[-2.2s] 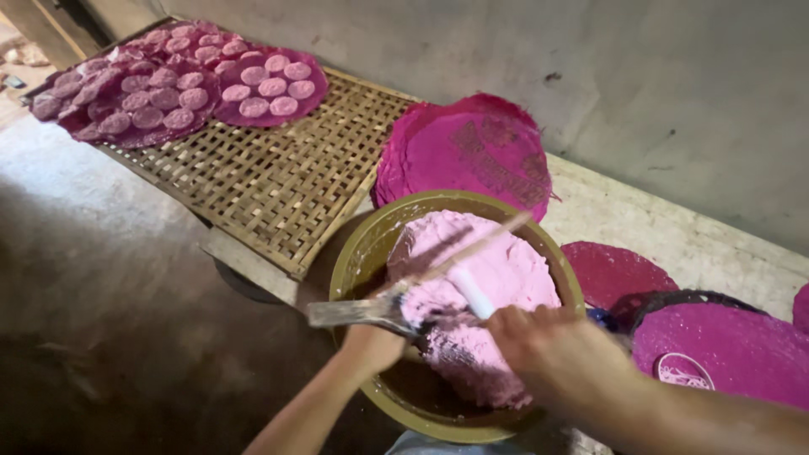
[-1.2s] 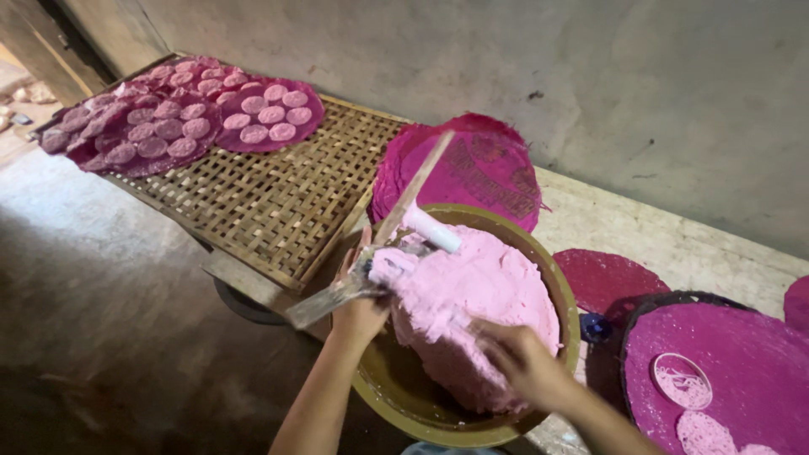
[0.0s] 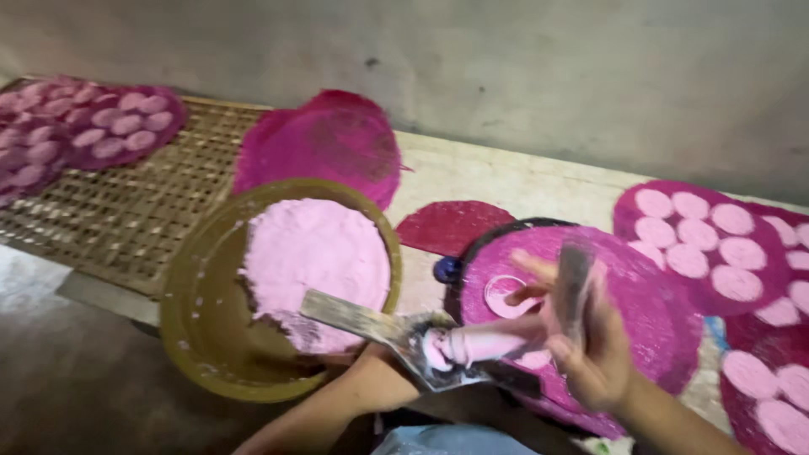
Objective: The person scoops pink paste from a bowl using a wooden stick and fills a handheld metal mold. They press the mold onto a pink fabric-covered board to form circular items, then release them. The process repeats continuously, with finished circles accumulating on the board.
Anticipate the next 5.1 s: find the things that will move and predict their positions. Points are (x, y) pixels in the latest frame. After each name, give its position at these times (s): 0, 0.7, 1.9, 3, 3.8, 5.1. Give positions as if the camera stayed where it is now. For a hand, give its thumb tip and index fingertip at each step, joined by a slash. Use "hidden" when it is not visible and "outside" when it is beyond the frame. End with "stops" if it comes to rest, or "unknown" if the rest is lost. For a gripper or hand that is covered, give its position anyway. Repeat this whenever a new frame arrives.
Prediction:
wooden lever press mold with brass cylinder: (440, 348) (586, 320) (529, 257) (538, 259) (632, 313) (551, 229)
thin white shaping ring: (508, 297) (508, 297) (508, 297) (508, 297) (509, 291) (525, 251)
left hand: (455, 380)/(452, 336) (547, 340)/(569, 250) (450, 188)/(466, 202) (468, 196)/(501, 208) (507, 318)/(506, 257) (470, 171)/(495, 183)
right hand: (547, 332)/(585, 257) (673, 335)/(613, 386) (557, 282)/(558, 306) (568, 275)/(567, 307) (656, 354)/(610, 334) (588, 234)/(595, 279)

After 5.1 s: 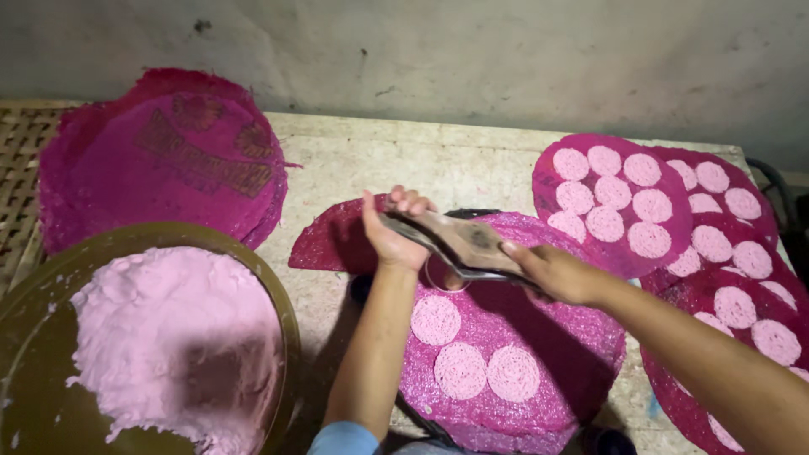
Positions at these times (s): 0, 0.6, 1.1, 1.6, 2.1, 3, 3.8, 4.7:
wooden lever press mold with brass cylinder: (468, 246) (462, 238) (472, 245) (455, 272) outside outside outside outside
thin wooden stick: outside outside outside outside outside outside hidden (124, 412)
left hand: (362, 192)/(395, 203) (370, 193)/(392, 205) (379, 192)/(400, 205) (510, 308)/(511, 280) outside outside (33, 421)/outside (69, 454)/(25, 416)
right hand: (508, 246)/(522, 291) (498, 239)/(518, 270) (507, 241)/(526, 282) (522, 324)/(537, 282) outside (217, 441)/(217, 426) (196, 436)/(160, 415) (160, 388)/(183, 370)

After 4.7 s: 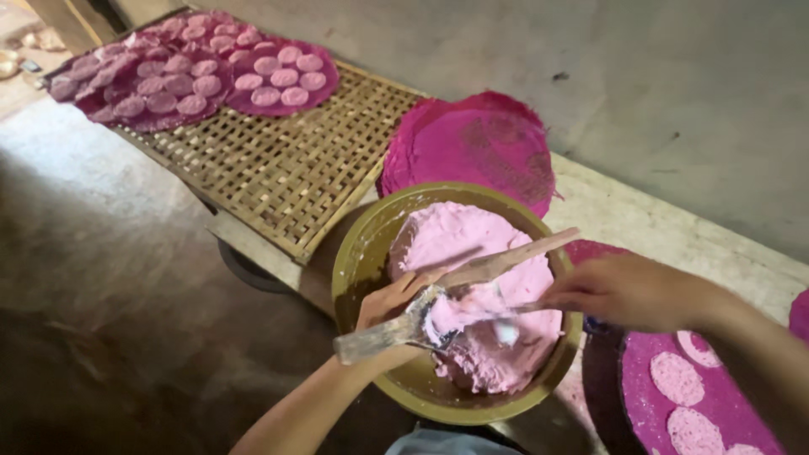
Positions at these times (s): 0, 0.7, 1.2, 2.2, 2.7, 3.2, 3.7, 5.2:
wooden lever press mold with brass cylinder: (430, 316) (411, 313) (398, 307) (417, 259) (407, 230) (618, 415) outside (779, 323)
thin wooden stick: (525, 307) (497, 311) (474, 306) (511, 321) (511, 358) (515, 330) stops
left hand: (445, 317)/(442, 275) (437, 323)/(432, 283) (401, 309)/(409, 267) (438, 261)/(422, 219) (415, 251)/(409, 231) (576, 447)/(602, 409) outside (710, 227)/(736, 233)
right hand: (551, 305)/(540, 304) (568, 330)/(535, 314) (530, 336)/(517, 307) (512, 326)/(508, 300) (518, 364)/(505, 337) (808, 397)/(691, 302) outside outside/(805, 401)

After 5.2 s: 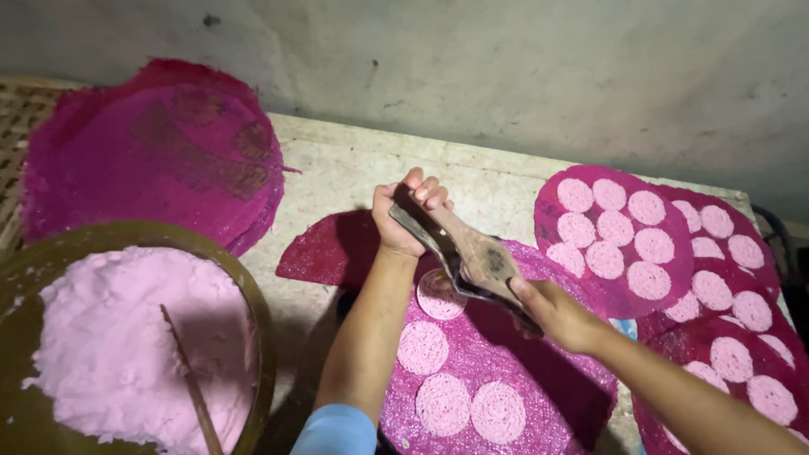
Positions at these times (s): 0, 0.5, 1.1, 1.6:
wooden lever press mold with brass cylinder: (478, 263) (515, 261) (667, 404) (697, 443)
thin white shaping ring: (441, 294) (441, 294) (458, 297) (455, 293)
left hand: (396, 183)/(416, 185) (429, 288)/(431, 253) (438, 314)/(454, 293) (446, 314)/(460, 290)
right hand: (520, 278)/(523, 319) (551, 290)/(532, 325) outside/(612, 420) outside/(660, 436)

